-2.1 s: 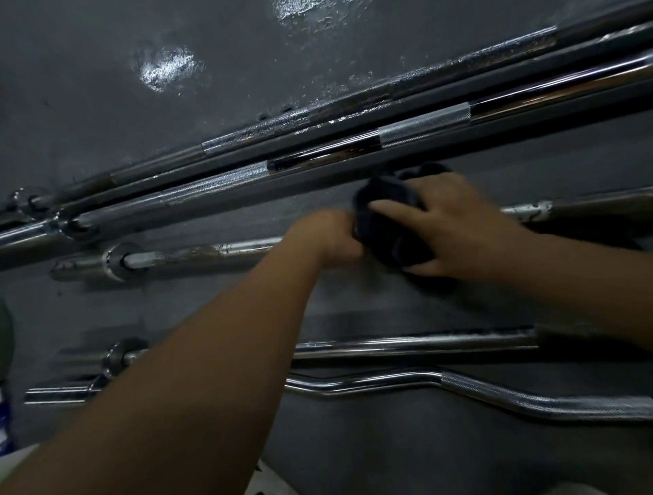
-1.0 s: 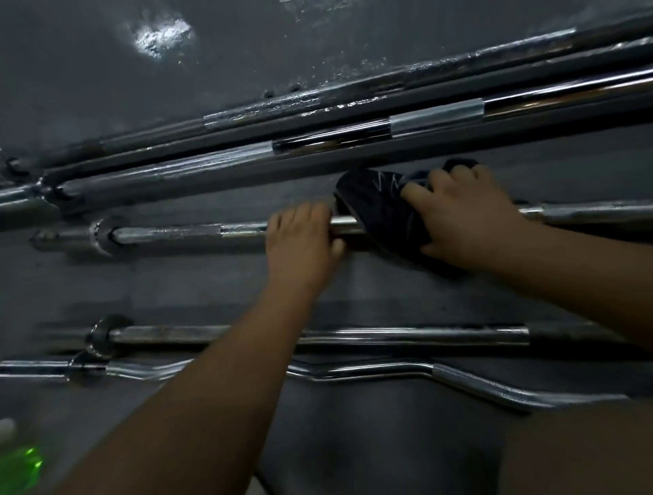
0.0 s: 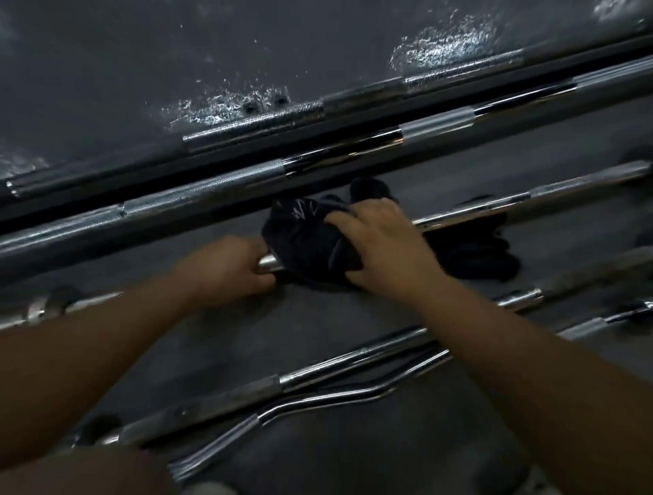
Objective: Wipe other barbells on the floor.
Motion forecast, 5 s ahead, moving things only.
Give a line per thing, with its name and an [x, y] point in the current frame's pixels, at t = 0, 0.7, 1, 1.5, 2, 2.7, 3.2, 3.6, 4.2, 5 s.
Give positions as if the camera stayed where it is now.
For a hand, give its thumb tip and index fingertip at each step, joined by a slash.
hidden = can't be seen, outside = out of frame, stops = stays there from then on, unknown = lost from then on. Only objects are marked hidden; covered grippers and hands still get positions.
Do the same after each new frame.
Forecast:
dark cleaning cloth: [332, 237] [361, 227] [302, 261] [297, 242] [343, 227] [261, 297] [264, 276] [249, 276] [348, 261] [305, 274]
short straight barbell with chipped sleeves: [408, 228] [387, 230] [378, 240] [378, 232] [382, 236] [381, 236] [376, 231] [385, 232] [376, 238] [392, 234]
left hand: [275, 278]/[270, 260] [263, 274]/[239, 260] [245, 290]/[230, 269] [246, 282]/[234, 264] [244, 285]/[220, 272] [238, 286]/[221, 266] [230, 281]/[218, 270] [218, 288]/[212, 276] [233, 290]/[208, 282] [233, 292]/[214, 283]
right hand: [353, 276]/[338, 218] [373, 249]/[396, 207] [325, 268]/[373, 228] [281, 279]/[263, 242] [316, 221]/[342, 231] [292, 319]/[283, 276] [313, 269]/[309, 239] [245, 308]/[237, 265] [404, 237]/[393, 212] [350, 259]/[338, 228]

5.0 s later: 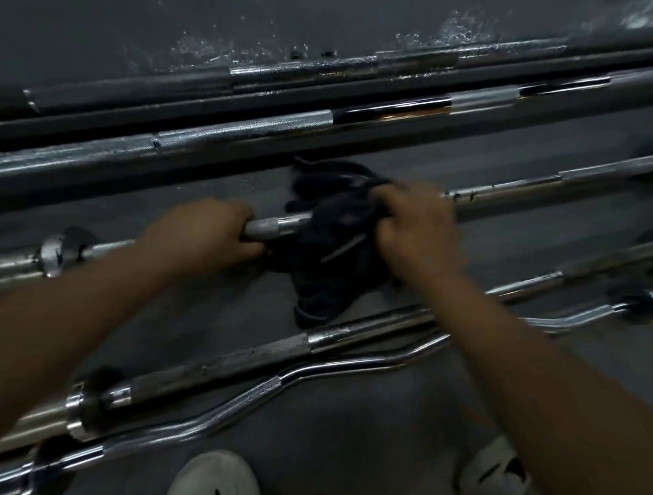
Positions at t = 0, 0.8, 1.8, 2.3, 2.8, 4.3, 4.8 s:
dark cleaning cloth: [339, 237] [365, 222] [283, 212] [331, 204] [379, 215] [381, 217] [325, 233]
short straight barbell with chipped sleeves: [439, 199] [438, 194] [426, 190] [432, 194] [437, 198] [448, 200] [446, 207]
left hand: [264, 247]/[244, 235] [281, 240]/[251, 228] [245, 234]/[241, 218] [257, 245]/[238, 228] [265, 251]/[243, 241] [267, 302]/[231, 218] [227, 296]/[214, 230]
right hand: [389, 223]/[377, 191] [292, 289]/[341, 232] [285, 245]/[278, 183] [346, 243]/[341, 192] [396, 233]/[401, 182] [388, 232]/[388, 181] [352, 259]/[329, 199]

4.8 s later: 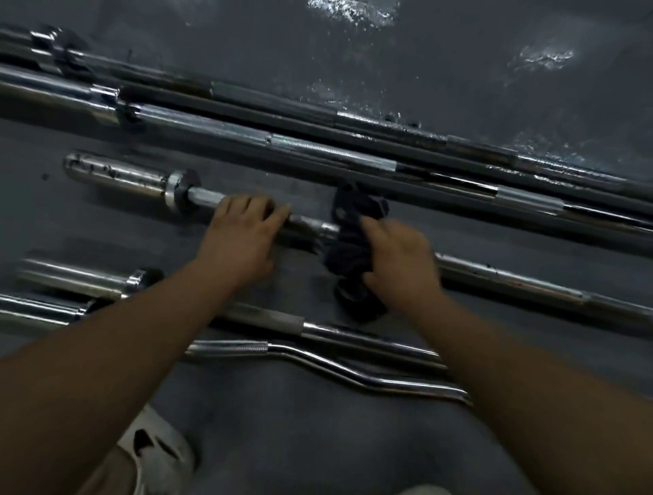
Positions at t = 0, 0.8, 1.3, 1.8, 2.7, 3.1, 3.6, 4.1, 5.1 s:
dark cleaning cloth: [354, 248] [338, 253] [358, 255] [377, 243] [415, 252] [394, 250] [398, 247] [390, 242] [293, 205]
short straight barbell with chipped sleeves: [459, 266] [444, 294] [454, 272] [464, 264] [464, 259] [463, 261] [462, 259] [458, 268] [444, 251]
left hand: [263, 260]/[277, 210] [274, 288]/[276, 229] [252, 241]/[254, 211] [266, 230]/[255, 213] [326, 234]/[322, 212] [327, 230]/[325, 222] [318, 233]/[318, 220] [314, 243]/[308, 231] [226, 213]/[235, 203]
right hand: [367, 277]/[368, 225] [322, 273]/[334, 241] [335, 250]/[358, 238] [348, 241]/[375, 231] [420, 254]/[446, 250] [396, 248]/[420, 236] [389, 249]/[415, 237] [358, 252]/[384, 239] [249, 221]/[275, 197]

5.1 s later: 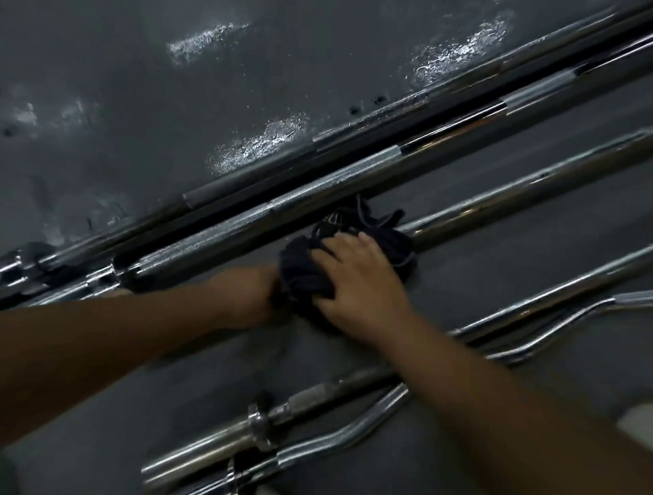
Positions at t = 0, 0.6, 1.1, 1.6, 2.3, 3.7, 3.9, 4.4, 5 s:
dark cleaning cloth: [337, 250] [307, 270] [286, 290] [273, 316] [264, 312] [257, 367] [350, 301] [347, 285] [243, 301]
short straight barbell with chipped sleeves: [505, 194] [465, 215] [439, 228] [442, 285] [452, 258] [459, 303] [454, 300] [453, 277] [465, 253]
left hand: [281, 299]/[279, 282] [233, 336]/[214, 294] [227, 341]/[212, 310] [222, 387]/[219, 338] [202, 304]/[194, 316] [213, 365]/[213, 363] [217, 357]/[219, 354] [218, 328]/[215, 314] [201, 296]/[200, 284]
right hand: [313, 295]/[313, 254] [307, 295]/[314, 271] [294, 307]/[303, 281] [288, 326]/[294, 311] [294, 348]/[273, 327] [266, 399]/[252, 356] [354, 294]/[367, 260] [352, 282]/[366, 247] [244, 300]/[241, 263]

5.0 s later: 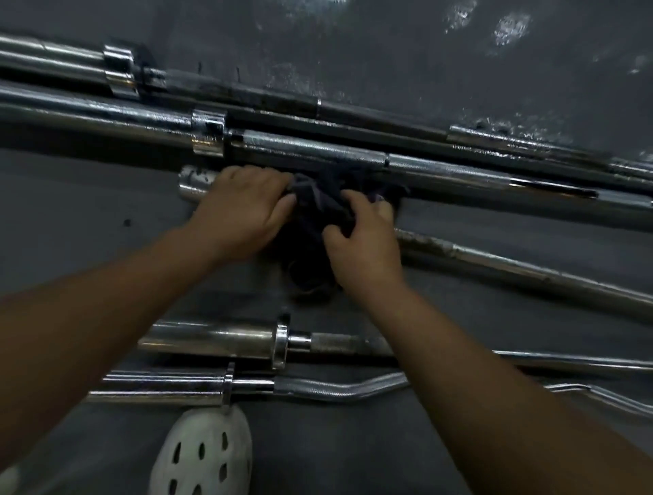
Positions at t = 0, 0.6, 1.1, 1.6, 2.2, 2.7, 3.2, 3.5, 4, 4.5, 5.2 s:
dark cleaning cloth: [326, 225] [386, 276] [419, 258] [433, 234] [331, 266] [326, 269] [395, 242] [330, 243] [345, 265] [373, 290] [345, 230]
short straight barbell with chipped sleeves: [571, 281] [555, 315] [552, 289] [553, 275] [554, 306] [566, 300] [572, 288] [563, 279] [555, 291] [561, 315] [559, 280]
left hand: [294, 198]/[285, 188] [280, 272]/[280, 270] [282, 208]/[276, 201] [279, 226]/[271, 191] [280, 244]/[282, 233] [278, 223]/[280, 207] [285, 198]/[281, 189] [297, 195]/[290, 190] [277, 195]/[263, 207] [311, 242]/[299, 254] [331, 209]/[326, 202]
right hand: [332, 224]/[344, 190] [417, 269]/[421, 245] [441, 262]/[451, 234] [446, 238]/[474, 225] [338, 271]/[336, 242] [347, 274]/[337, 238] [428, 239]/[428, 202] [309, 267]/[323, 224] [375, 253]/[381, 226] [400, 291]/[415, 273] [338, 263]/[357, 226]

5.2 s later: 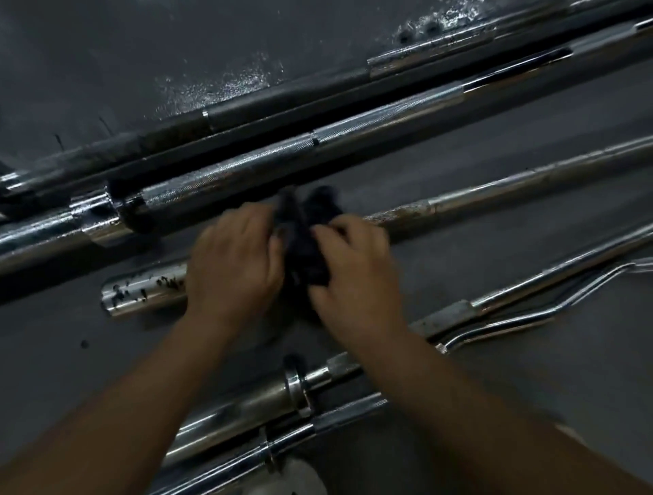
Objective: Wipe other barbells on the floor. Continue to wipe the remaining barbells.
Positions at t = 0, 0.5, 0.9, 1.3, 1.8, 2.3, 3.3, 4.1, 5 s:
dark cleaning cloth: [308, 240] [385, 241] [386, 268] outside outside outside outside outside outside
short straight barbell with chipped sleeves: [561, 169] [542, 202] [535, 204] stops
long shiny chrome barbell: [600, 40] [600, 40] [600, 40] [600, 40] [600, 40] [600, 40] [600, 40] [610, 44] [603, 85]
left hand: [280, 229]/[273, 221] [298, 267]/[293, 274] [329, 279]/[298, 255] outside outside outside outside outside outside
right hand: [318, 278]/[319, 229] [407, 267]/[408, 220] [413, 279]/[405, 230] outside outside outside outside outside outside

